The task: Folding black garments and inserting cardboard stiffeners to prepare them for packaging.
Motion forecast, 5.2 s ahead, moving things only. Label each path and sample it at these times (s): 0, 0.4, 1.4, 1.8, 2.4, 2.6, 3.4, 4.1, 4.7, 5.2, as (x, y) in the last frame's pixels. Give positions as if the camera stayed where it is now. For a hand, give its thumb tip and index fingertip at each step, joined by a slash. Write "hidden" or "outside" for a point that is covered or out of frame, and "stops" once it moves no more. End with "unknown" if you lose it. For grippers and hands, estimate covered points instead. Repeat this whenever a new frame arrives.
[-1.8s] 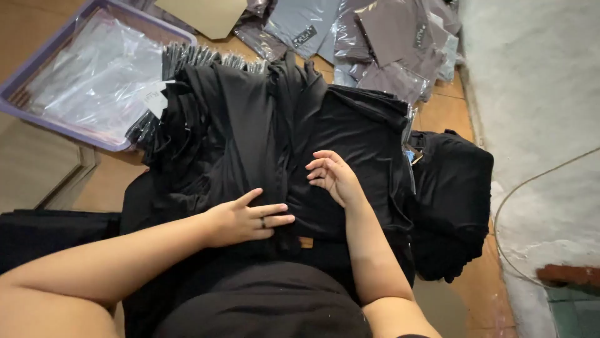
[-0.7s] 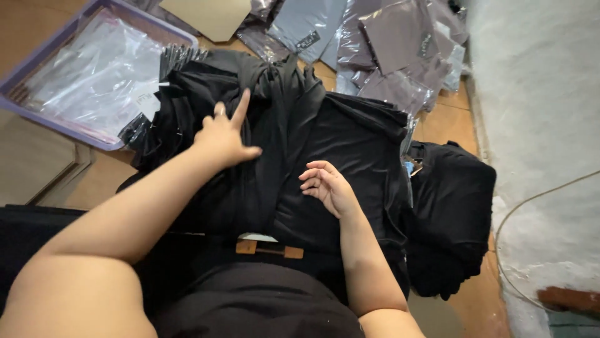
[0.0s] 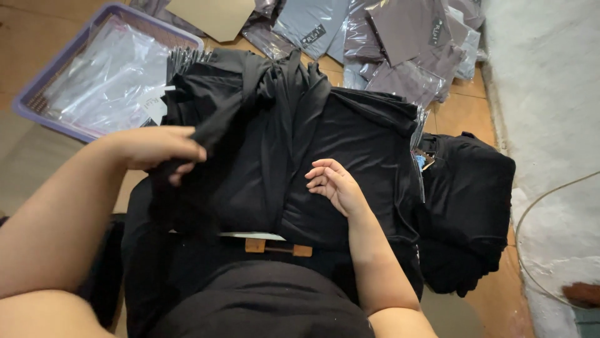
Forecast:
black long-sleeved shirt: (291, 164) (284, 161) (284, 162) (285, 162) (279, 165) (279, 165) (281, 155) (276, 157) (275, 150) (270, 154)
left hand: (199, 158)/(197, 160) (237, 40)/(230, 35) (316, 130)/(299, 72) (238, 104)/(218, 40) (2, 239)/(44, 225) (246, 211)/(257, 176) (253, 139)/(257, 106) (240, 109)/(232, 81) (239, 104)/(226, 72) (236, 107)/(224, 75)
right hand: (328, 169)/(315, 163) (330, 167)/(317, 161) (331, 164)/(315, 159) (332, 164)/(318, 158) (327, 170)/(317, 163) (330, 172)/(320, 164) (280, 184)/(274, 162) (369, 108)/(375, 96) (368, 229)/(392, 212) (401, 320)/(424, 323)

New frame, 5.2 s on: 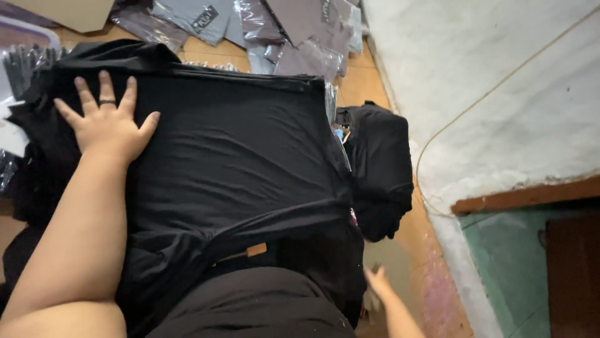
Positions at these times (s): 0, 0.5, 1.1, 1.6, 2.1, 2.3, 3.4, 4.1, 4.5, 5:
black long-sleeved shirt: (206, 158) (206, 158) (206, 158) (206, 158) (206, 158) (206, 158) (215, 162) (215, 161) (212, 174) (208, 173)
tan cardboard sheet: hidden hidden hidden hidden hidden hidden (182, 129) (149, 141) stops
stack of tan cardboard sheets: (389, 272) (389, 272) (398, 274) (516, 195) (391, 153) (389, 155) (376, 145) stops
left hand: (155, 114)/(127, 79) (152, 117)/(123, 83) (156, 113)/(129, 75) (143, 104)/(126, 77) (155, 115)/(126, 79) (155, 116)/(127, 81) (98, 243)/(86, 268) (116, 258)/(105, 274) (101, 266)/(101, 279) (72, 277)/(64, 294)
right hand: (364, 268)/(381, 263) (375, 284)/(388, 291) (407, 316)/(401, 324) (530, 234)/(542, 225) (418, 183)/(416, 182) (407, 182)/(406, 188) (249, 117)/(245, 117) (208, 201)/(189, 170) (211, 187)/(191, 175) (210, 184)/(192, 171)

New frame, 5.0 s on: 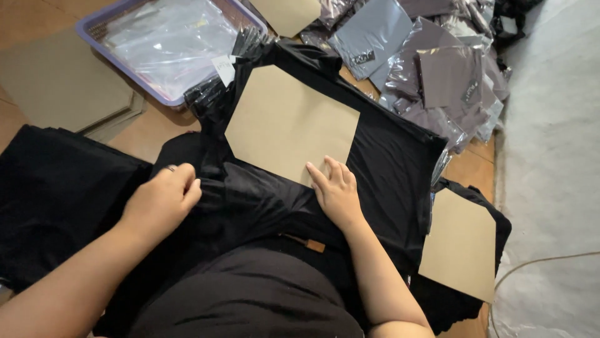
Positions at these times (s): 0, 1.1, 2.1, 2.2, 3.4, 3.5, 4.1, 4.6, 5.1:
black long-sleeved shirt: (314, 174) (325, 174) (316, 164) (314, 170) (314, 159) (309, 170) (314, 177) stops
tan cardboard sheet: (292, 125) (285, 92) (285, 92) (285, 92) (261, 119) (253, 126) (260, 139) (259, 136) (278, 137)
left hand: (201, 185)/(187, 192) (218, 234)/(211, 236) (290, 155)/(301, 127) (284, 154)/(292, 127) (251, 184)/(280, 169) (247, 199)/(277, 179) (310, 213)/(327, 201) (291, 170)/(301, 136) (277, 171)/(280, 127)
right hand: (314, 182)/(309, 164) (330, 215)/(323, 196) (431, 205)/(430, 195) (433, 202)/(434, 197) (431, 254)/(428, 236) (428, 261)/(423, 243) (353, 147)/(351, 143) (342, 146)/(340, 142) (336, 155)/(326, 156)

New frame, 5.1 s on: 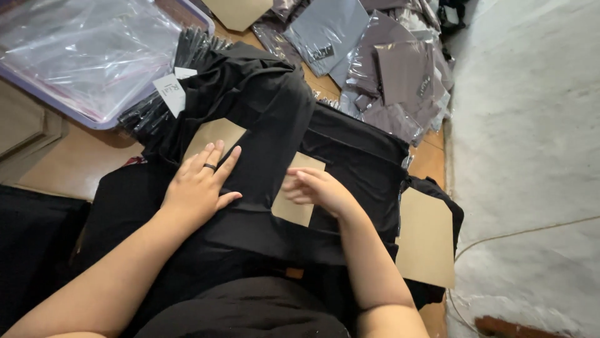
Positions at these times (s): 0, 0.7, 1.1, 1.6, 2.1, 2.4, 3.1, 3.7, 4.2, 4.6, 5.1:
black long-sleeved shirt: (277, 197) (281, 185) (283, 183) (293, 186) (295, 184) (292, 183) (293, 187) (294, 189) (286, 181) stops
left hand: (239, 195)/(238, 148) (222, 187)/(228, 154) (209, 178)/(221, 167) (210, 177)/(222, 175) (208, 179)/(222, 180) (212, 180)/(224, 179) (222, 187)/(218, 183) (225, 187)/(221, 183) (226, 180)/(224, 175) (246, 93)/(241, 88) (257, 66)/(251, 70)
right hand: (302, 171)/(291, 171) (436, 75)/(434, 65) (436, 144)/(440, 140) (407, 236)/(400, 235) (340, 225)/(354, 198) (416, 231)/(420, 230) (421, 224)/(418, 218) (414, 225)/(414, 223) (379, 188)/(381, 178) (322, 149)/(321, 151) (316, 154)/(315, 149)

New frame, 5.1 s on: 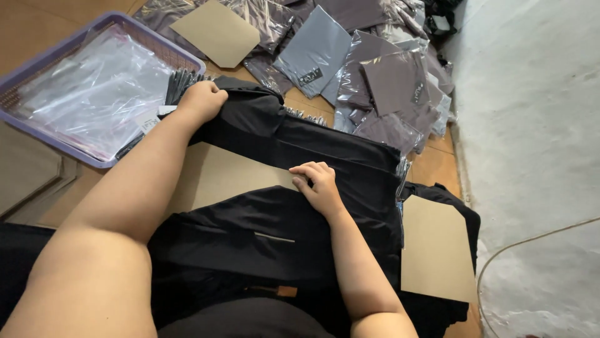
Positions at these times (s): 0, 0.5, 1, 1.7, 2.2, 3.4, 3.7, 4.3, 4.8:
black long-sleeved shirt: (267, 211) (266, 213) (263, 208) (264, 216) (257, 222) (268, 220) (283, 225) (282, 219) (279, 217)
left hand: (224, 99)/(221, 104) (218, 126)/(212, 130) (187, 195)/(190, 195) (183, 204)/(182, 205) (187, 213)/(189, 205) (178, 202)/(186, 200) (206, 182)/(196, 181) (200, 184)/(191, 182) (206, 183)/(197, 179)
right hand: (293, 177)/(291, 172) (288, 181)/(304, 145) (335, 184)/(328, 174) (399, 218)/(410, 202) (297, 171)/(293, 158) (408, 313)/(411, 292) (414, 240)/(413, 232) (409, 240)/(409, 234) (392, 241)/(397, 239)

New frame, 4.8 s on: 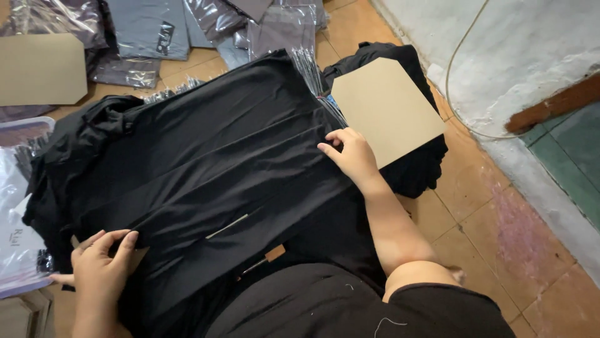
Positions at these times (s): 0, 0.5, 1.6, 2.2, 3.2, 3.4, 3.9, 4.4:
left hand: (133, 234)/(129, 235) (131, 236)/(129, 238) (133, 236)/(121, 231) outside/(381, 329) (354, 292)/(358, 291) (357, 304)/(363, 303) (254, 221)/(256, 218) (187, 227)/(189, 207)
right hand: (323, 147)/(329, 140) (347, 138)/(349, 138) (267, 177)/(263, 142) (275, 170)/(273, 138) (274, 170)/(274, 140) (275, 170)/(275, 141) (273, 172)/(272, 142) (271, 172)/(269, 141)

